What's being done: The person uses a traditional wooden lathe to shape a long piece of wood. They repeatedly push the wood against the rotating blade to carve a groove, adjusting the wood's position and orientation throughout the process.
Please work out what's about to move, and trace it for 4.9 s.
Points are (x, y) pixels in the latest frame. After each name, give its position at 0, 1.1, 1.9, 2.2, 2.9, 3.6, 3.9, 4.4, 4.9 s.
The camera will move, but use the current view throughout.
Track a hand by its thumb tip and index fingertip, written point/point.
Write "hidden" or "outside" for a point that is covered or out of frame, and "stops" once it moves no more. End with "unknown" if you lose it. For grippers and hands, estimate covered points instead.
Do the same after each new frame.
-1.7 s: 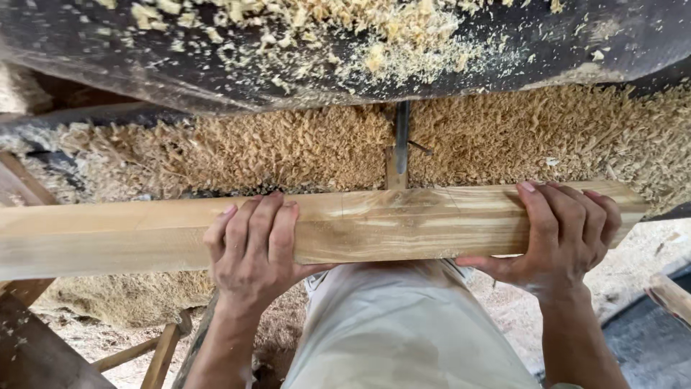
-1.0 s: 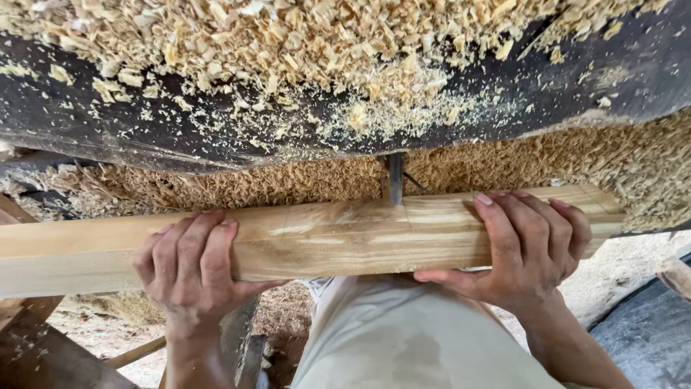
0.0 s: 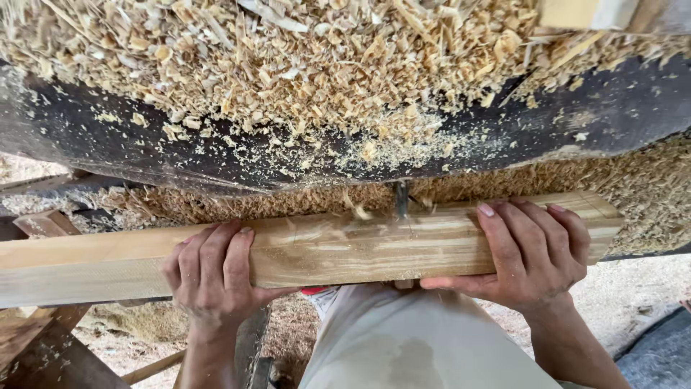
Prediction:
long light wooden beam: (294, 253) (307, 240) (312, 246) (314, 245) (312, 261) (303, 244) (308, 239) (306, 265) (313, 254)
left hand: (302, 280)/(244, 232) (322, 276)/(266, 224) (317, 282)/(266, 220) (320, 279)/(267, 220) (314, 295)/(260, 239) (315, 285)/(259, 228) (317, 285)/(262, 230) (320, 283)/(263, 220) (320, 288)/(268, 228)
right hand: (425, 285)/(485, 217) (416, 283)/(477, 223) (418, 279)/(479, 217) (421, 275)/(482, 213) (422, 295)/(478, 237) (412, 280)/(472, 222) (423, 280)/(480, 219) (415, 280)/(475, 215) (426, 280)/(485, 226)

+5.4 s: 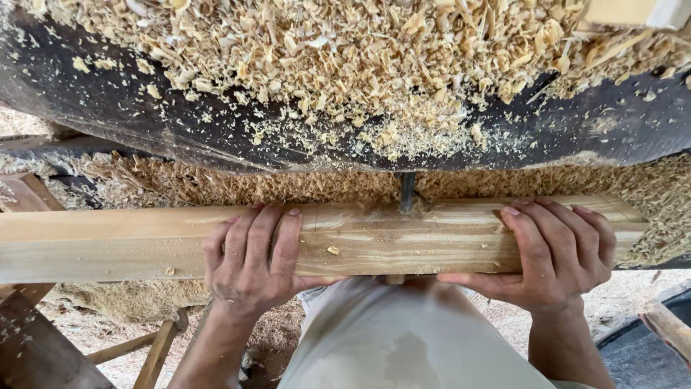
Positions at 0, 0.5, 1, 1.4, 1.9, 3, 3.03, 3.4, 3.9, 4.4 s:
long light wooden beam: (333, 240) (329, 246) (325, 253) (333, 247) (333, 247) (340, 242) (341, 241) (344, 238) (333, 295) (326, 265)
left hand: (338, 281)/(289, 217) (339, 273)/(284, 213) (339, 283)/(288, 216) (338, 282)/(291, 215) (340, 276)/(290, 211) (348, 277)/(302, 213) (348, 276)/(302, 212) (346, 279)/(303, 211) (335, 297)/(296, 243) (340, 290)/(292, 222)
right hand: (444, 276)/(509, 220) (441, 271)/(506, 209) (437, 280)/(500, 231) (447, 279)/(509, 227) (455, 276)/(520, 221) (451, 274)/(517, 229) (451, 273)/(518, 228) (461, 279)/(528, 227) (436, 311)/(501, 264) (437, 286)/(498, 233)

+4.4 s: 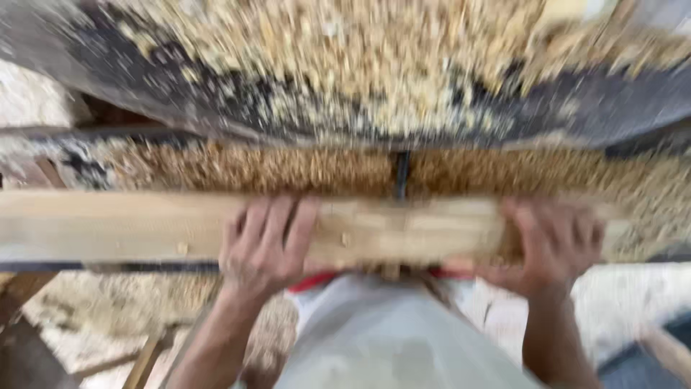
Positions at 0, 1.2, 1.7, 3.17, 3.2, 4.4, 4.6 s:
long light wooden beam: (343, 230) (353, 196) (335, 197) (342, 187) (342, 192) (341, 203) (348, 209)
left hand: (359, 252)/(311, 185) (368, 220)/(318, 147) (340, 249)/(293, 182) (340, 236)/(290, 178) (341, 236)/(292, 176) (346, 236)/(304, 168) (345, 208)/(305, 160)
right hand: (451, 253)/(511, 199) (463, 226)/(532, 173) (461, 246)/(516, 207) (452, 241)/(516, 192) (449, 239)/(514, 190) (464, 242)/(526, 196) (458, 239)/(522, 186)

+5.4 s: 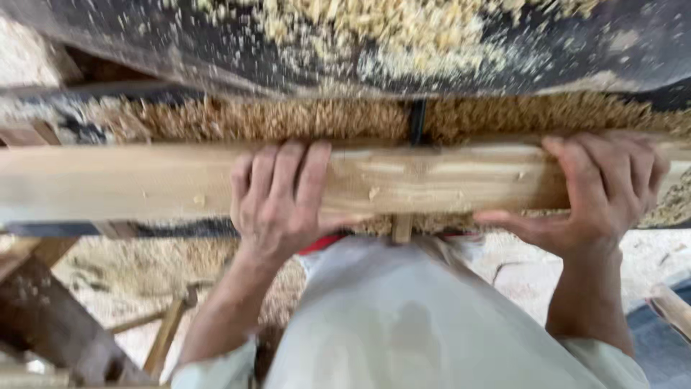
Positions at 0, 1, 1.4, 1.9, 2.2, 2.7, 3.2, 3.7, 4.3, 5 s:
long light wooden beam: (356, 182) (354, 223) (363, 204) (366, 191) (365, 188) (365, 186) (369, 200) (372, 194) (363, 197) (353, 196)
left hand: (370, 228)/(320, 161) (364, 241)/(314, 177) (377, 237)/(335, 174) (380, 231)/(336, 166) (382, 223)/(333, 163) (382, 233)/(331, 171) (387, 227)/(342, 162) (381, 225)/(342, 162) (384, 233)/(329, 162) (362, 231)/(310, 168)
right hand: (473, 229)/(543, 168) (460, 240)/(525, 185) (481, 234)/(545, 186) (490, 228)/(555, 175) (497, 224)/(565, 164) (493, 227)/(558, 167) (493, 227)/(559, 176) (498, 222)/(562, 173) (465, 218)/(531, 141) (453, 229)/(517, 179)

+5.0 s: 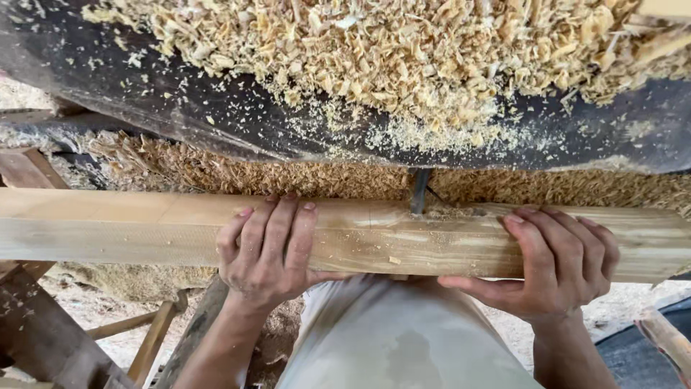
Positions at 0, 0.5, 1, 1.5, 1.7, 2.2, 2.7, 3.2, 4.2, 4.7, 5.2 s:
long light wooden beam: (345, 237) (343, 246) (343, 221) (345, 235) (347, 230) (342, 230) (347, 249) (347, 240) (344, 241) (354, 239) (351, 227)
left hand: (352, 272)/(303, 206) (350, 266)/(301, 206) (352, 269)/(302, 203) (355, 272)/(310, 202) (358, 265)/(310, 202) (357, 274)/(302, 205) (357, 285)/(310, 219) (360, 278)/(315, 210) (366, 282)/(319, 210) (366, 278)/(322, 209) (364, 268)/(317, 199)
right hand: (444, 276)/(511, 231) (449, 272)/(521, 212) (442, 273)/(511, 227) (451, 274)/(520, 228) (456, 272)/(525, 222) (440, 276)/(513, 209) (454, 285)/(519, 242) (454, 274)/(523, 230) (458, 279)/(525, 234) (462, 275)/(532, 231) (465, 263)/(537, 207)

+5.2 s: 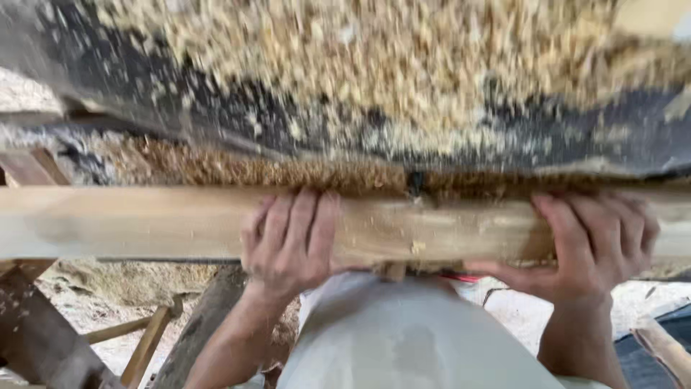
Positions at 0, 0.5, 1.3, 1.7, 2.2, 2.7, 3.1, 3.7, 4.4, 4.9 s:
long light wooden beam: (358, 227) (361, 253) (366, 244) (363, 251) (360, 244) (364, 253) (365, 249) (373, 244) (371, 225) (367, 249)
left hand: (372, 268)/(325, 199) (379, 285)/(334, 215) (378, 282)/(336, 215) (380, 279)/(336, 214) (383, 290)/(338, 218) (380, 291)/(339, 220) (384, 288)/(342, 218) (389, 278)/(346, 213) (379, 283)/(334, 213) (378, 260)/(339, 195)
right hand: (471, 263)/(543, 208) (472, 283)/(537, 241) (474, 276)/(541, 237) (485, 284)/(554, 236) (466, 283)/(539, 245) (478, 287)/(547, 249) (476, 284)/(548, 249) (492, 280)/(560, 234) (482, 276)/(556, 224) (470, 269)/(541, 216)

